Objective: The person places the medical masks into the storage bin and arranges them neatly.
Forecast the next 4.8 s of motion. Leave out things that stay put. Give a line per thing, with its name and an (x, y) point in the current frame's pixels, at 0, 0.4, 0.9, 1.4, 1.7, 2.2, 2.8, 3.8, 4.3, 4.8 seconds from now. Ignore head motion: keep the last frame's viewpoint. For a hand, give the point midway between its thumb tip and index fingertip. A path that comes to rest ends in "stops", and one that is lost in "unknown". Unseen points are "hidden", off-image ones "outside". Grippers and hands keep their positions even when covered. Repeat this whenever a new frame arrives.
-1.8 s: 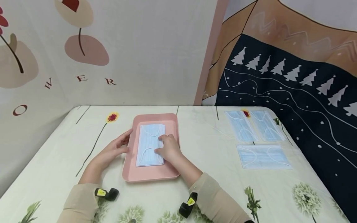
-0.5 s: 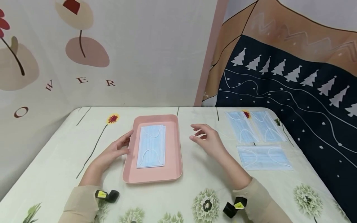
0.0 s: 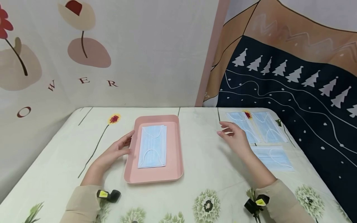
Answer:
light blue medical mask: (244, 126) (244, 126) (244, 126) (243, 127) (243, 127) (244, 128) (243, 127) (243, 119) (237, 117) (221, 118)
right hand: (214, 128) (231, 128) (246, 125) (245, 126) (244, 126) (244, 127) (244, 126) (247, 120) (241, 119) (225, 120)

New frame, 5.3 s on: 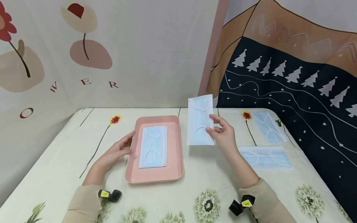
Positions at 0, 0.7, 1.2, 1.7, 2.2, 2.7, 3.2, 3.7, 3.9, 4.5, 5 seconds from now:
light blue medical mask: (201, 121) (175, 129) (165, 133) (155, 137) (150, 140) (151, 143) (151, 145) stops
right hand: (203, 122) (174, 129) (163, 133) (152, 135) (146, 137) (149, 140) (152, 143) (153, 146) (153, 146) (157, 143) (181, 143)

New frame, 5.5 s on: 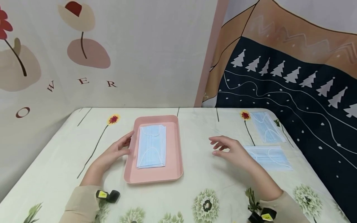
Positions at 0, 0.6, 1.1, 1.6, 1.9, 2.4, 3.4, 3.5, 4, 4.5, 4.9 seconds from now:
light blue medical mask: (266, 157) (266, 157) (266, 157) (266, 157) (263, 157) (263, 158) (259, 155) (259, 156) (254, 148) (252, 140) (246, 135)
right hand: (206, 146) (232, 141) (246, 140) (252, 144) (252, 146) (253, 149) (255, 145) (255, 144) (254, 140) (252, 134) (246, 131)

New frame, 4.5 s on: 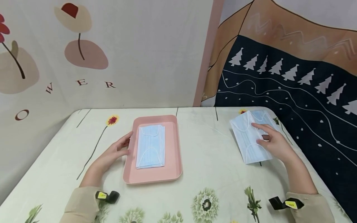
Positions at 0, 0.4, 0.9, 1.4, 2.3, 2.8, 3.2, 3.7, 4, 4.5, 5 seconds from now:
light blue medical mask: (250, 138) (244, 134) (228, 126) (203, 124) (167, 131) (155, 136) (149, 139) (148, 142) (148, 143) stops
right hand: (251, 133) (245, 130) (230, 122) (204, 119) (168, 125) (155, 129) (149, 132) (147, 134) (148, 136) (151, 138) (151, 140)

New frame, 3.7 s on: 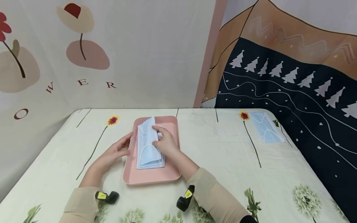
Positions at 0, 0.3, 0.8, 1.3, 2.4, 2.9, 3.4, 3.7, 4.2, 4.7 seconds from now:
right hand: (147, 135) (149, 136) (151, 138) (152, 141) (160, 134) (182, 131) (210, 129) (226, 130) (251, 132) (267, 130)

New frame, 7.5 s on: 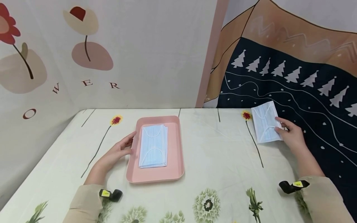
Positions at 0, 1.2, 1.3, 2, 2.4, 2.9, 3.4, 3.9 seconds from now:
light blue medical mask: (267, 123) (244, 115) (240, 115) (212, 117) (191, 123) (171, 131) (159, 137) (153, 142)
right hand: (272, 122) (251, 117) (246, 116) (217, 118) (196, 123) (175, 130) (161, 135) (155, 137)

